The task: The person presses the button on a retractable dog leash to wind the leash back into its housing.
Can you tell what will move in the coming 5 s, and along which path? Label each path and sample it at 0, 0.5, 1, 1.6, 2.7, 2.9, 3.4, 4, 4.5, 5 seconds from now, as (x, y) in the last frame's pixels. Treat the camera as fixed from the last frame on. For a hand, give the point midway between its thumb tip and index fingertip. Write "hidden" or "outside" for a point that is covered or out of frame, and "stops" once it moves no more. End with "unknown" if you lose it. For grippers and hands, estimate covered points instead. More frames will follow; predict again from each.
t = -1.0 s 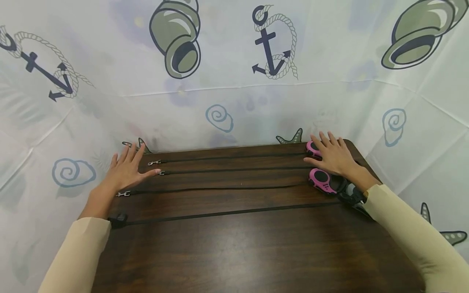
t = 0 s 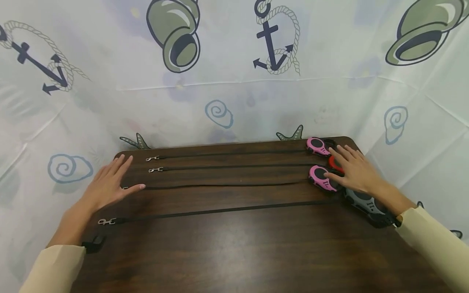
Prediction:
left hand: (132, 171) (126, 186) (123, 203) (121, 217) (121, 220) (121, 220) (119, 220) (116, 220) (116, 217) (116, 213)
right hand: (321, 163) (334, 173) (347, 187) (356, 196) (359, 202) stops

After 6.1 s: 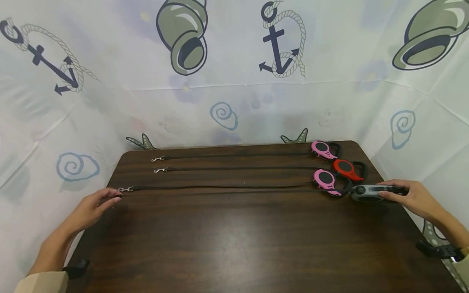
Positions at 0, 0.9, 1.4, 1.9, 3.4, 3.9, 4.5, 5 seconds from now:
gray retractable dog leash: (374, 193) (377, 177) (371, 171) (367, 168) (359, 169) (353, 170) (346, 171) (339, 171)
left hand: (115, 198) (107, 183) (101, 180) (101, 178) (112, 175) (118, 172) (124, 170) (131, 170)
right hand: (372, 189) (379, 166) (377, 158) (372, 155) (361, 159) (355, 159) (348, 160) (342, 160)

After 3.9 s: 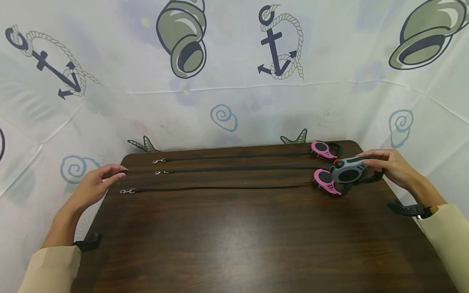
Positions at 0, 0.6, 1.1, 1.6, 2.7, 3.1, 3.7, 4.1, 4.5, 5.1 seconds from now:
gray retractable dog leash: (352, 170) (345, 171) (338, 171) (333, 171) (315, 172) (310, 172) (302, 176) (293, 178) (284, 178) (278, 180)
left hand: (120, 174) (126, 172) (133, 171) (140, 171) (161, 174) (169, 175) (180, 178) (188, 179) (195, 179) (205, 181)
right hand: (354, 159) (346, 160) (340, 160) (335, 160) (316, 161) (312, 162) (303, 166) (295, 168) (286, 168) (278, 169)

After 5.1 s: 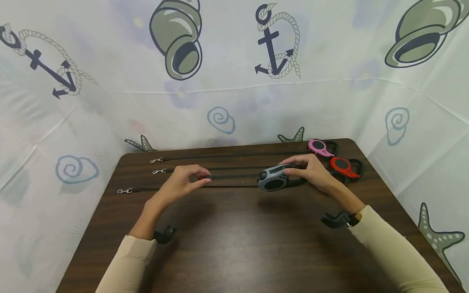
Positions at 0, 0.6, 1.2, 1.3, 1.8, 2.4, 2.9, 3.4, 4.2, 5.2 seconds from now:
gray retractable dog leash: (276, 178) (269, 180) (262, 181) (261, 181) (255, 183) (253, 183) (250, 184) (241, 189) (217, 202) (205, 208)
left hand: (204, 180) (212, 183) (219, 183) (221, 183) (225, 184) (228, 183) (226, 184) (221, 188) (200, 196) (185, 202)
right hand: (276, 168) (270, 171) (262, 171) (261, 172) (255, 173) (252, 172) (250, 173) (240, 178) (219, 188) (213, 195)

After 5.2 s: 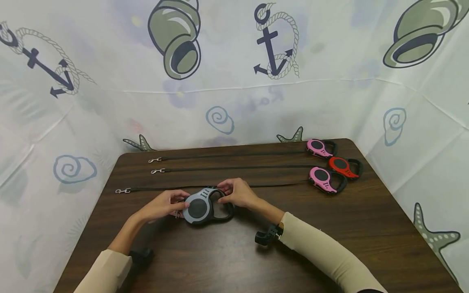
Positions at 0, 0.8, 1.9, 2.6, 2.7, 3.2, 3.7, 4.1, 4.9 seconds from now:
left hand: (184, 201) (184, 204) (176, 196) (158, 191) (156, 191) (146, 191) (138, 190) (133, 190) (132, 188)
right hand: (212, 194) (211, 197) (225, 193) (259, 190) (265, 190) (291, 189) (312, 183) (319, 183) (320, 185)

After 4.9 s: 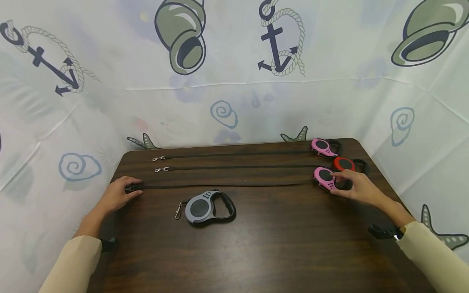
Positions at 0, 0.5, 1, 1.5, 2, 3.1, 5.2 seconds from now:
pink retractable dog leash: (328, 179) (328, 179) (328, 179) (330, 179) (333, 179) (338, 178) (353, 169)
left hand: (136, 187) (134, 189) (132, 192) (131, 193) (130, 191) (127, 184) (124, 183)
right hand: (324, 184) (322, 187) (322, 186) (323, 186) (327, 184) (339, 170) unknown

